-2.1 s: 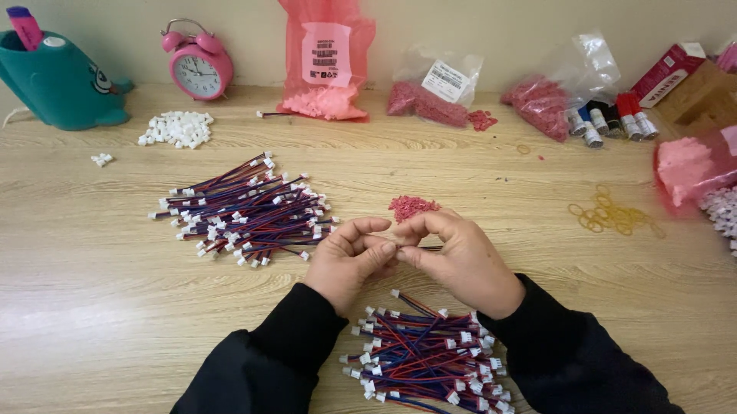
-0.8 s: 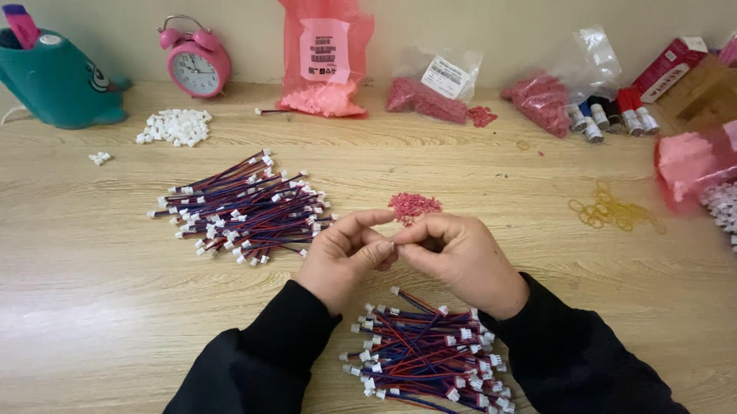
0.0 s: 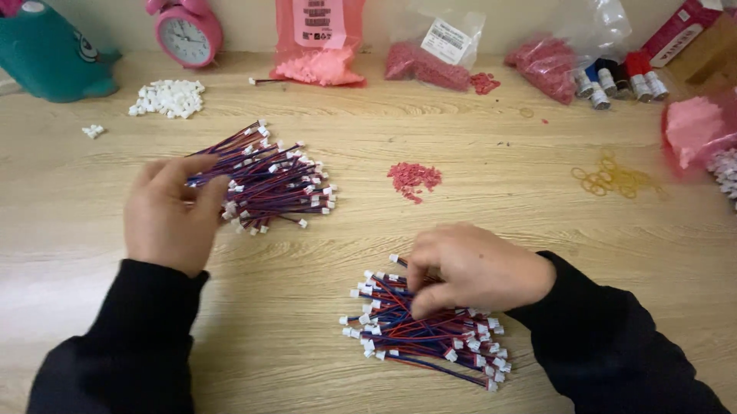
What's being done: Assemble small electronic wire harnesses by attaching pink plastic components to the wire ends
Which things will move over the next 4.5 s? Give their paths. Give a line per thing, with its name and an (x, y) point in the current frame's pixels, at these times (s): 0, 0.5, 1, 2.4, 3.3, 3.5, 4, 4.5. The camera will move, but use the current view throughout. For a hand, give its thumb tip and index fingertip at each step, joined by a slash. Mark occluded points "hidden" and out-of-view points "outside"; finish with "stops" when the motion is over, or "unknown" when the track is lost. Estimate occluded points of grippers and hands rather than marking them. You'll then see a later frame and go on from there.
red and blue wire harness with white connectors: hidden (404, 296) (404, 269) (414, 173) (410, 163) (397, 187) (396, 194) (396, 195)
left hand: (225, 182)/(221, 168) (382, 286)/(389, 270) (363, 251)/(368, 245) (368, 188)/(368, 178) (367, 188)/(362, 175) (381, 197)/(377, 182) (385, 200)/(382, 184) (388, 200)/(384, 184)
right hand: (411, 316)/(415, 292) (416, 321)/(428, 302) (434, 311)/(454, 302) (433, 200)/(433, 203) (457, 154)/(460, 140) (410, 193)/(409, 180) (400, 204)/(397, 189) (402, 202)/(393, 190)

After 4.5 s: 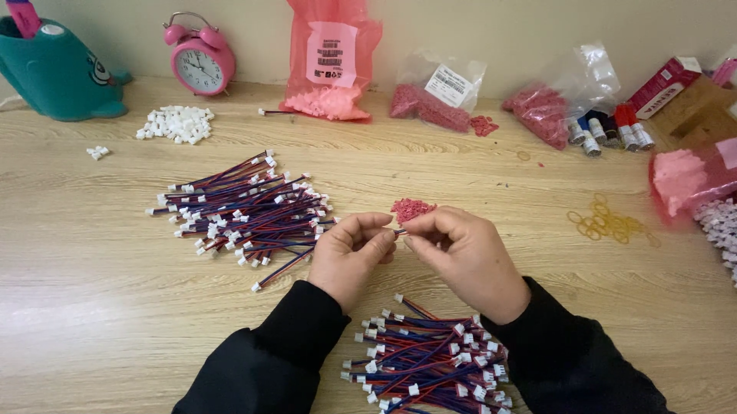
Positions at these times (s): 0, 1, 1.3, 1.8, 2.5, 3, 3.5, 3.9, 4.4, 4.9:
red and blue wire harness with white connectors: (403, 232) (416, 243) (419, 242) (418, 244) (420, 246) (416, 244) (416, 243) (422, 242) (235, 210) hidden
left hand: (394, 235)/(390, 220) (396, 245)/(393, 221) (394, 243)/(392, 220) (396, 246)/(394, 221) (399, 248)/(395, 224) (396, 244)/(395, 223) (395, 245)/(393, 218) (399, 243)/(401, 220) (236, 215)/(236, 195) (403, 300)/(410, 291)
right hand: (411, 240)/(402, 228) (403, 248)/(400, 242) (403, 244)/(398, 238) (403, 248)/(397, 244) (411, 252)/(408, 247) (400, 248)/(400, 246) (410, 249)/(404, 242) (410, 245)/(401, 237) (433, 321)/(439, 315) (436, 337)/(444, 322)

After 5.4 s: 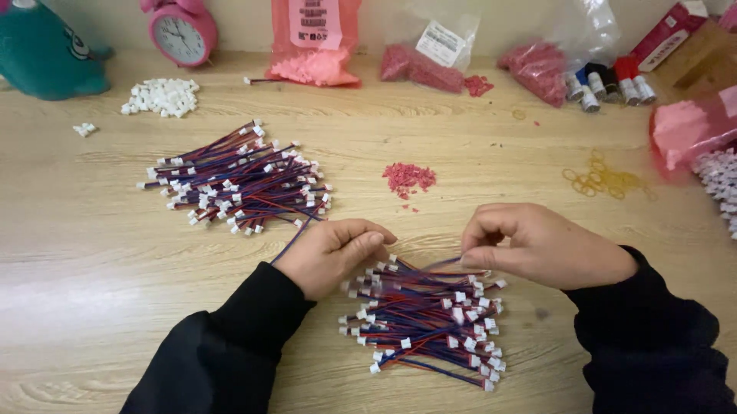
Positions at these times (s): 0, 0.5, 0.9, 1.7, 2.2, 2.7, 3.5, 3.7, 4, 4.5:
red and blue wire harness with white connectors: (435, 265) (429, 245) (423, 257) (422, 176) (402, 193) (416, 194) (426, 197) (426, 197) (417, 198) (416, 197)
left hand: (380, 238)/(395, 245) (386, 251)/(395, 244) (376, 244)/(388, 233) (372, 191)/(377, 180) (377, 192)/(380, 186) (383, 196)/(380, 179) (387, 196)/(382, 178) stops
right hand: (464, 263)/(470, 263) (469, 240)/(481, 247) (419, 211)/(421, 202) (434, 205)/(429, 195) (414, 200)/(409, 193) (404, 191)/(400, 182) (392, 202)/(394, 191) stops

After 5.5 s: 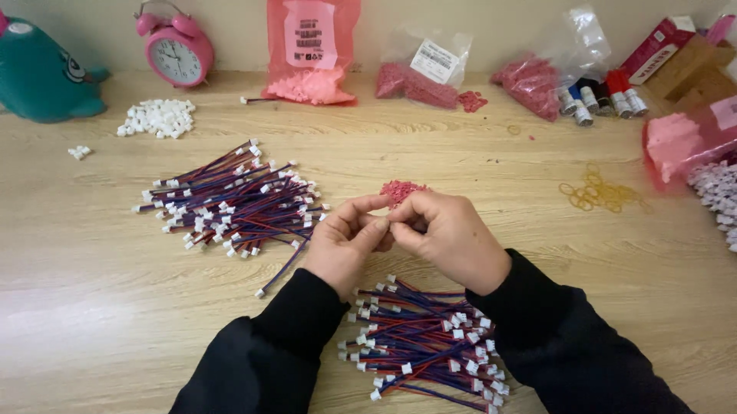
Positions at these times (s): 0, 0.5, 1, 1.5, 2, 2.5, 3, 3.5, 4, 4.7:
red and blue wire harness with white connectors: (408, 222) (234, 198) hidden hidden hidden hidden hidden hidden hidden hidden
red and blue wire harness with white connectors: hidden (437, 296) (424, 270) (411, 242) (399, 231) (414, 228) (397, 217) (405, 218) (407, 219) (417, 218)
left hand: (386, 222)/(385, 201) (211, 200)/(216, 186) (346, 251)/(354, 232) (370, 228)/(375, 219) (358, 215)/(363, 207) (378, 218)/(381, 211) (374, 216)/(375, 206) (377, 215)/(372, 203) (380, 219)/(374, 204) (380, 222)/(374, 201)
right hand: (393, 229)/(389, 224) (421, 263)/(423, 259) (409, 268)/(417, 270) (418, 222)/(415, 219) (403, 226)/(407, 223) (414, 204)/(406, 202) (394, 223)/(390, 208) (391, 220)/(383, 213) (387, 222)/(388, 211) (385, 221)/(383, 219)

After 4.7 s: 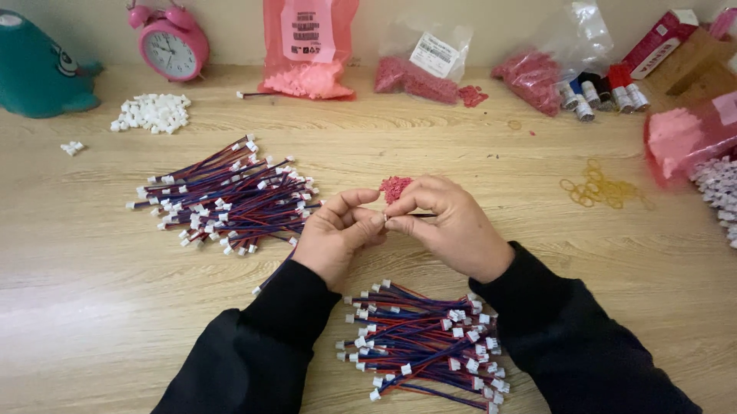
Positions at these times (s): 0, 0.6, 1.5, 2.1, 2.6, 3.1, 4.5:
red and blue wire harness with white connectors: hidden hidden (403, 267) (423, 242) (424, 243) (415, 224) (407, 217)
left hand: (381, 219)/(375, 198) (386, 218)/(383, 193) (347, 261)/(355, 243) (385, 239)/(389, 230) (385, 234)/(389, 229) (382, 221)/(387, 213) (380, 219)/(375, 201)
right hand: (386, 218)/(385, 216) (395, 220)/(388, 215) (423, 275)/(425, 279) (417, 212)/(416, 206) (413, 200)/(419, 199) (411, 209)/(400, 207) (385, 222)/(382, 209)

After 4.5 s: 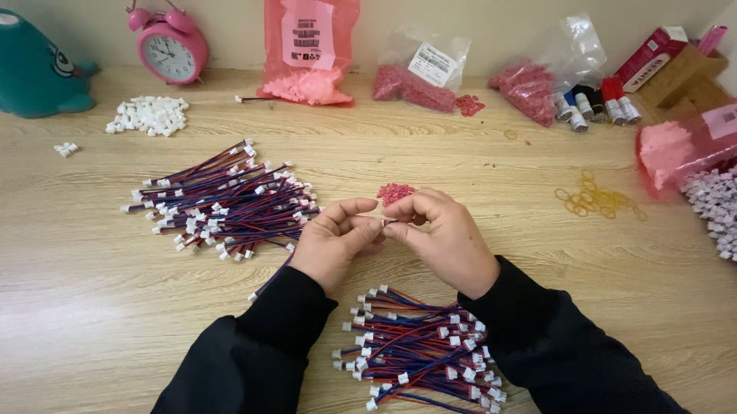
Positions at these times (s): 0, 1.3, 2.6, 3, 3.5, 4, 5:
red and blue wire harness with white connectors: (408, 222) (409, 224) (414, 227) (410, 217) (226, 195) hidden hidden
red and blue wire harness with white connectors: hidden hidden hidden hidden (416, 308) (422, 252) (429, 254)
left hand: (380, 223)/(374, 205) (379, 225)/(374, 203) (381, 227)/(380, 199) (366, 213)/(366, 190) (231, 204)/(226, 182) (390, 247)/(393, 239) (390, 250)/(390, 241)
right hand: (386, 227)/(383, 214) (393, 227)/(387, 221) (395, 229)/(385, 222) (395, 221)/(382, 209) (419, 309)/(427, 307) (443, 251)/(439, 255) (432, 236)/(430, 230)

